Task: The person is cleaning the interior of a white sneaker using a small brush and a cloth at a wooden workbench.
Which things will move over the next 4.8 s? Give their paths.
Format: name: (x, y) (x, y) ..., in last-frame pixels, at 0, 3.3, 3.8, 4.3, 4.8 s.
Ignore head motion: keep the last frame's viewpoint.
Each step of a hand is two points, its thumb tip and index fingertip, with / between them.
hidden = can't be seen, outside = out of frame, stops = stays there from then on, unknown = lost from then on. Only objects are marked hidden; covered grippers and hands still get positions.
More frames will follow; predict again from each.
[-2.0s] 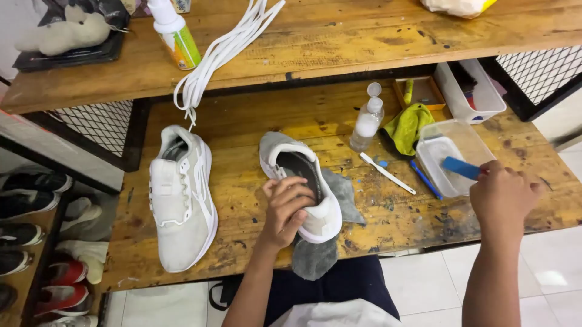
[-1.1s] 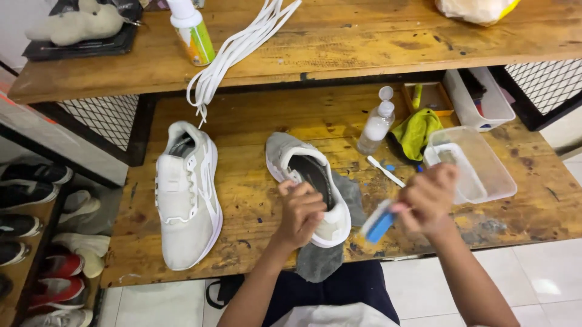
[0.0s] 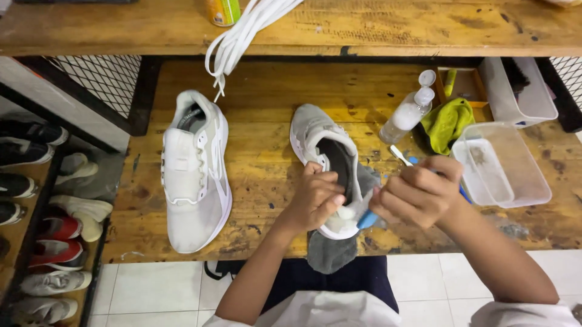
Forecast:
blue and red scrub brush: (370, 218) (360, 239) (368, 222) (376, 212) (357, 247)
right hand: (424, 222)/(435, 214) (372, 222)/(380, 223) (410, 194)/(414, 200) (416, 187)/(403, 189) (350, 237)/(356, 243)

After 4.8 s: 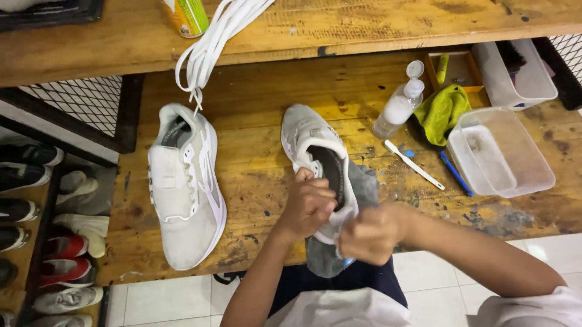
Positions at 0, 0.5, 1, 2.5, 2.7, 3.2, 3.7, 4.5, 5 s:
white sneaker: (320, 169) (319, 170) (313, 176) (299, 151) (305, 180) (295, 166) (292, 187) (292, 189) (304, 179)
blue and red scrub brush: (346, 259) (430, 167) (404, 177) (469, 271) (469, 271) (469, 271) (469, 271) (469, 271) (411, 189)
gray cloth: (336, 238) (336, 238) (336, 238) (326, 222) (380, 194) (333, 234) (350, 208) (340, 237) (355, 235)
left hand: (332, 205)/(320, 215) (331, 199)/(311, 213) (305, 197)/(301, 212) (291, 180)/(295, 205) (282, 183)/(288, 208) (298, 185)/(300, 207) (271, 183)/(277, 207) (271, 188)/(281, 212) (346, 209)/(319, 222)
right hand: (345, 241)/(353, 244) (457, 147)/(448, 164) (403, 184)/(417, 184) (329, 175)/(336, 169) (401, 161)/(403, 162) (323, 240)/(339, 187) (358, 193)/(365, 173) (341, 221)/(348, 187) (405, 186)/(409, 179)

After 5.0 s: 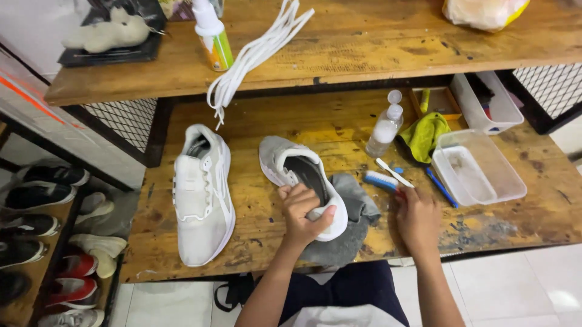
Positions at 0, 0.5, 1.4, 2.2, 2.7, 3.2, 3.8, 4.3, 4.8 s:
blue and red scrub brush: (389, 185) (361, 208) (360, 196) (358, 202) (359, 204) (366, 203) (355, 205) (353, 209) (353, 214)
right hand: (396, 200)/(399, 193) (364, 221)/(367, 205) (360, 221)/(372, 210) (359, 221)/(372, 211) (358, 223)/(369, 213) (363, 213)/(381, 206) (353, 197)/(369, 209) stops

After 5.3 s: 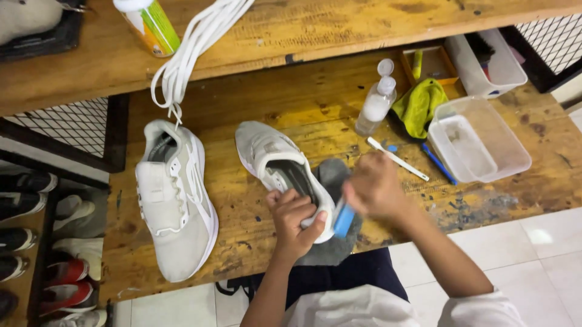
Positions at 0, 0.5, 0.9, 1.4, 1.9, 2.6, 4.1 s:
white sneaker: (284, 175) (284, 179) (281, 184) (267, 194) (268, 189) (277, 187) (315, 214)
blue and red scrub brush: (346, 216) (392, 162) (392, 172) (402, 179) stops
gray cloth: (334, 234) (334, 234) (334, 234) (338, 237) (319, 233) (309, 262) (360, 205)
left hand: (327, 215)/(309, 229) (325, 214)/(307, 228) (300, 218)/(284, 234) (272, 220)/(263, 237) (285, 222)/(276, 239) (281, 212)/(266, 233) (225, 236)/(256, 221)
right hand: (343, 195)/(360, 204) (399, 169)/(407, 168) (399, 185)/(408, 179) (369, 213)/(359, 206) (319, 216)/(326, 209) (307, 282)/(300, 252) (342, 251)/(322, 219)

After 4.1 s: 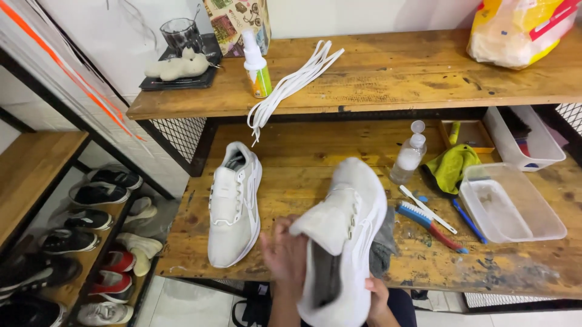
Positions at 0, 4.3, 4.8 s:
white sneaker: (341, 241) (355, 208) (342, 214)
left hand: (264, 232)/(290, 227) (322, 313)/(324, 313) (353, 250)/(305, 227)
right hand: (361, 279)/(347, 248) (369, 226)/(334, 210) (342, 243)/(324, 236)

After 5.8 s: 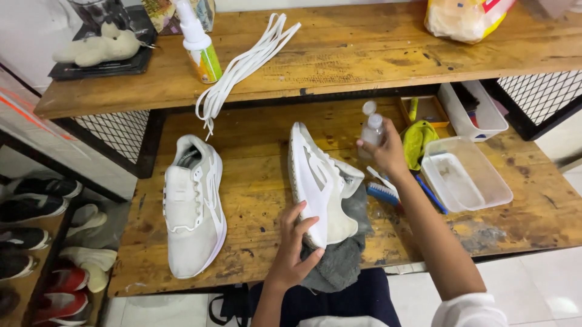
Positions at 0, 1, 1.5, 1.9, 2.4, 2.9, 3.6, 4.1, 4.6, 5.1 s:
blue and red scrub brush: (387, 195) (387, 195) (387, 195) (387, 195) (387, 195) (440, 181) (498, 155) (485, 165) (335, 239) (343, 204)
clear flip-cap bottle: (370, 136) (378, 190) (403, 160) (405, 158) stops
left hand: (324, 248)/(320, 220) (322, 248)/(319, 219) (302, 223)/(282, 196) (312, 216)/(292, 190) (306, 218)/(290, 193) (303, 219)/(290, 193) (304, 220)/(290, 194) (304, 219)/(292, 193) (307, 218)/(295, 197) (310, 222)/(301, 205)
right hand: (358, 141)/(372, 122) (361, 196)/(352, 192) (385, 163)/(408, 141) (393, 157)/(413, 141) (398, 178)/(432, 155) (447, 197)/(449, 192) (498, 169)/(506, 165) (493, 184)/(504, 166) (339, 212)/(355, 221) (352, 197)/(357, 207)

